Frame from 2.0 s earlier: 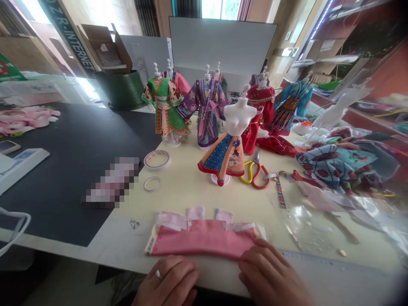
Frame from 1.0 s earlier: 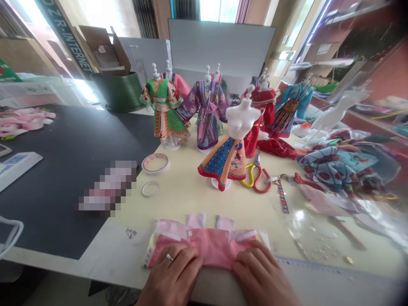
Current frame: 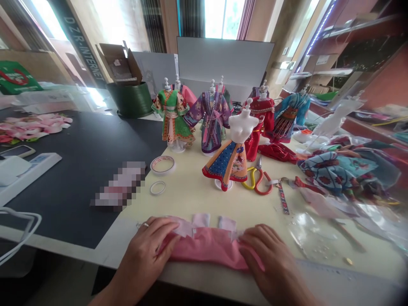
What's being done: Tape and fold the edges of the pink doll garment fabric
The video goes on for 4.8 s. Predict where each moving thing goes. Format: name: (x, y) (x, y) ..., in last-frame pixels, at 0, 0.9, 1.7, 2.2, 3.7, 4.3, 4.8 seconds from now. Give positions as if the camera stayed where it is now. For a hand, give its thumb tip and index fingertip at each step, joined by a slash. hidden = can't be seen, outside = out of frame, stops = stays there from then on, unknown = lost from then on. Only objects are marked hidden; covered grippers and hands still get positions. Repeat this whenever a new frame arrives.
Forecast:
pink doll jacket with dotted collar trim: (207, 244) (215, 268) (227, 282) (212, 228) (212, 219) stops
left hand: (175, 235)/(180, 227) (179, 262)/(182, 274) (177, 260)/(174, 266) (196, 196)/(200, 188) (198, 236)/(199, 242) (198, 238)/(201, 238) unknown
right hand: (246, 246)/(237, 242) outside (282, 280)/(276, 279) (236, 197)/(233, 196) (222, 263)/(222, 267) (222, 257)/(223, 260) (219, 264)/(227, 262)

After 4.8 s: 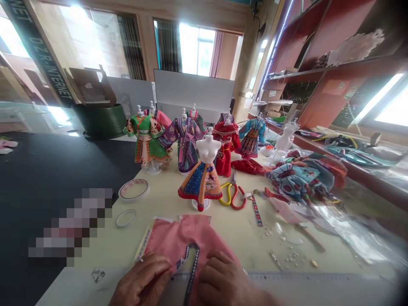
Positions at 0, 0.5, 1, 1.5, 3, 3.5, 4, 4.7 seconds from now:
pink doll jacket with dotted collar trim: (189, 245) (186, 246) (179, 253) (179, 254) (182, 232) stops
small pink patterned fabric piece with cream edge: (288, 212) (288, 212) (288, 212) (288, 212) (287, 209) (297, 203) (268, 226) (214, 264)
right hand: (193, 302)/(204, 298) (195, 295)/(205, 298) (196, 304)/outside outside (291, 210)/(293, 208) (302, 199)/(302, 206) (273, 222)/(276, 228) (244, 258)/(239, 263)

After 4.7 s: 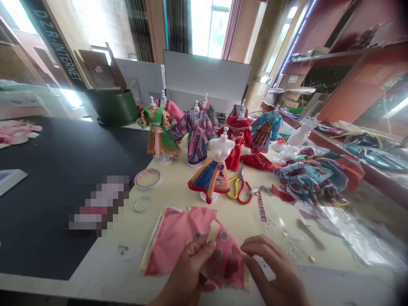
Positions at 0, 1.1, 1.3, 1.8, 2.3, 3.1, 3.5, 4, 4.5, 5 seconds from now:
small pink patterned fabric piece with cream edge: (222, 253) (224, 228) (222, 219) (220, 191) (219, 161) (216, 152) (216, 151) (215, 152) (216, 154) (218, 155)
left hand: (220, 237)/(223, 248) (215, 217)/(216, 218) (212, 212)/(211, 212) (203, 181)/(204, 184) (201, 155)/(199, 158) (201, 146)/(201, 148) (203, 145)/(200, 148) (205, 145)/(202, 147) (210, 145)/(204, 148) (216, 145)/(210, 147)
right hand: (249, 252)/(245, 256) (232, 232)/(231, 222) (233, 218)/(239, 222) (233, 192)/(232, 189) (240, 160)/(242, 163) (237, 147)/(238, 153) (235, 147)/(237, 152) (230, 149)/(233, 155) (229, 149)/(231, 156) (227, 150)/(231, 154)

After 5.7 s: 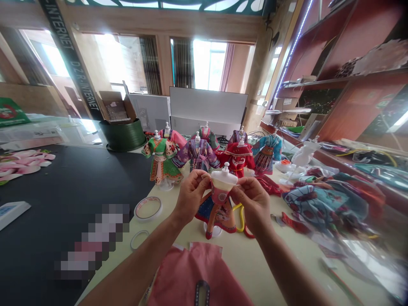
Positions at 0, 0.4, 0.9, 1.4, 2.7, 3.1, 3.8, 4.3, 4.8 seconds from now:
small pink patterned fabric piece with cream edge: (221, 192) (221, 192) (222, 192) (226, 193) (225, 193) (222, 197) (218, 191) (213, 194) (212, 197)
white mini mannequin with blue and orange skirt: (219, 205) (219, 205) (219, 204) (220, 205) (218, 206) (219, 209) (216, 207) (213, 213) (211, 219)
left hand: (216, 177)/(210, 179) (218, 175)/(211, 178) (225, 180)/(218, 178) (229, 184)/(222, 183) (229, 184)/(223, 170) (228, 186)/(227, 164) (218, 173)/(218, 168) (218, 192)/(212, 174) (218, 192)/(213, 179)
right hand: (233, 187)/(237, 185) (234, 189)/(235, 189) (232, 185)/(233, 186) (230, 186)/(230, 184) (226, 187)/(226, 182) (222, 190)/(222, 185) (224, 187)/(226, 189) (220, 190)/(221, 193) (221, 198)/(221, 202)

